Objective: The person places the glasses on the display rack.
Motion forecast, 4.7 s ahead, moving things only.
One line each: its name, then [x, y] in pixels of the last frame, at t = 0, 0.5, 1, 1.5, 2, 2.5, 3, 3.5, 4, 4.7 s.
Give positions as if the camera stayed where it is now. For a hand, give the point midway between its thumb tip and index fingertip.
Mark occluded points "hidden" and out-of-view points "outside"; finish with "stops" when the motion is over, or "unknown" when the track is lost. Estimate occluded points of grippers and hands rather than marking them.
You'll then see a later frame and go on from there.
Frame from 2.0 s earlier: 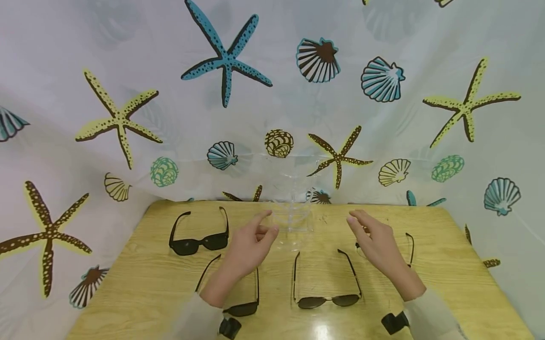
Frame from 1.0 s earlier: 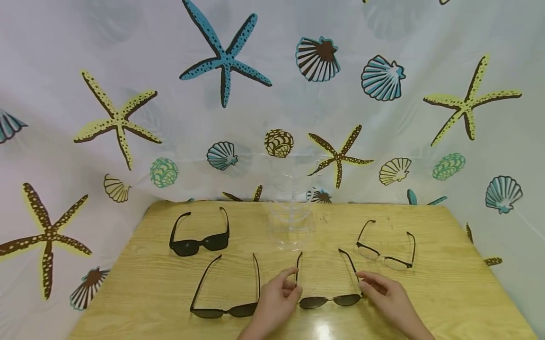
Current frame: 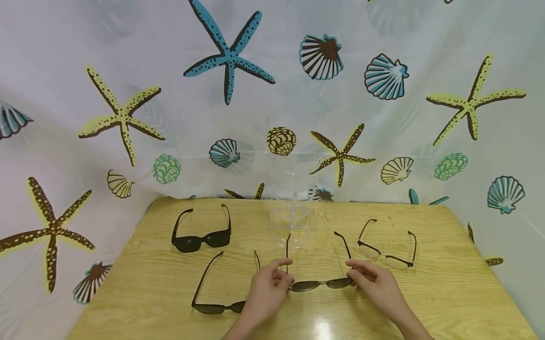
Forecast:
metal-frame aviator sunglasses: [322, 282] [303, 259] [295, 245] [293, 239] [292, 231] [291, 226] stops
left hand: [278, 258] [260, 237] [255, 226] [254, 221] [253, 214] [253, 210] [254, 206] stops
right hand: [325, 256] [309, 238] [303, 227] [299, 221] [298, 215] stops

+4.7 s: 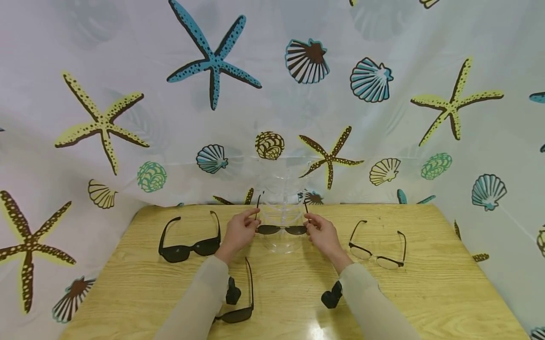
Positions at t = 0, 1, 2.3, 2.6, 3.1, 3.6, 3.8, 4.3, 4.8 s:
slim black sunglasses: [221, 316] [221, 316] [221, 316] [218, 318] [221, 318] [231, 308] [235, 302] [251, 286] [265, 273]
left hand: [246, 210] [226, 224] [188, 278] [184, 283] [188, 282] [197, 269] [201, 264] [215, 251] [227, 240]
right hand: [289, 214] [288, 225] [243, 283] [239, 288] [240, 288] [250, 279] [254, 274] [266, 260] [278, 248]

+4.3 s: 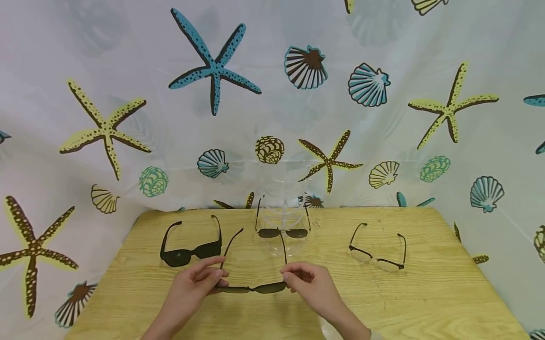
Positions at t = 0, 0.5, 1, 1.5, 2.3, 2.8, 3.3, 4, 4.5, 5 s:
slim black sunglasses: [252, 289] [266, 275] [273, 262] [277, 249] [282, 232] [282, 223] [283, 219] stops
left hand: [216, 254] [228, 243] [235, 232] [239, 222] [244, 208] [244, 201] [247, 197] stops
right hand: [267, 263] [279, 250] [285, 240] [288, 228] [290, 213] [289, 205] [290, 201] stops

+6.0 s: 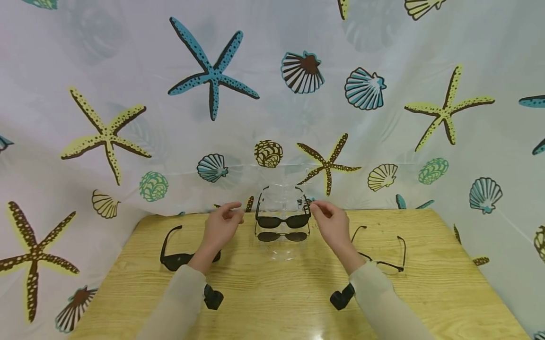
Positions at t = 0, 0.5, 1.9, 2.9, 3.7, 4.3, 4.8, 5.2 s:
thick-framed black sunglasses: [192, 258] [192, 258] [192, 258] [194, 257] [192, 252] [204, 251] [216, 249] [227, 248]
left hand: [231, 203] [202, 210] [158, 238] [162, 240] [158, 231] [169, 228] [180, 225] [189, 223]
right hand: [293, 200] [268, 213] [213, 236] [209, 235] [210, 230] [223, 228] [236, 226] [247, 226]

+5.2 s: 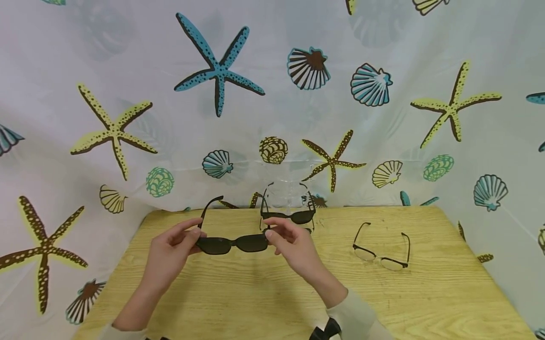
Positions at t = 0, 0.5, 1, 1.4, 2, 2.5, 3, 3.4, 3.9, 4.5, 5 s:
thick-framed black sunglasses: [233, 244] [248, 244] [264, 244] [274, 235] [283, 224] [285, 216] [287, 205] [287, 201] stops
left hand: [196, 218] [210, 216] [224, 214] [233, 211] [242, 202] [244, 194] [248, 188] [249, 185] [251, 183] unknown
right hand: [253, 221] [269, 224] [283, 225] [291, 218] [297, 206] [297, 198] [297, 190] [297, 186] stops

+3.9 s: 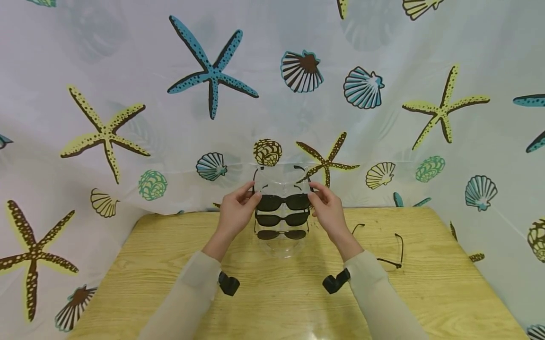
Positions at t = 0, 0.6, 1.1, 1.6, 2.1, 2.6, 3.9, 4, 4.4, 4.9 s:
right hand: [291, 186] [292, 187] [292, 188] [292, 188] [292, 188] [295, 188] [358, 228] [363, 233] [375, 241] [375, 248]

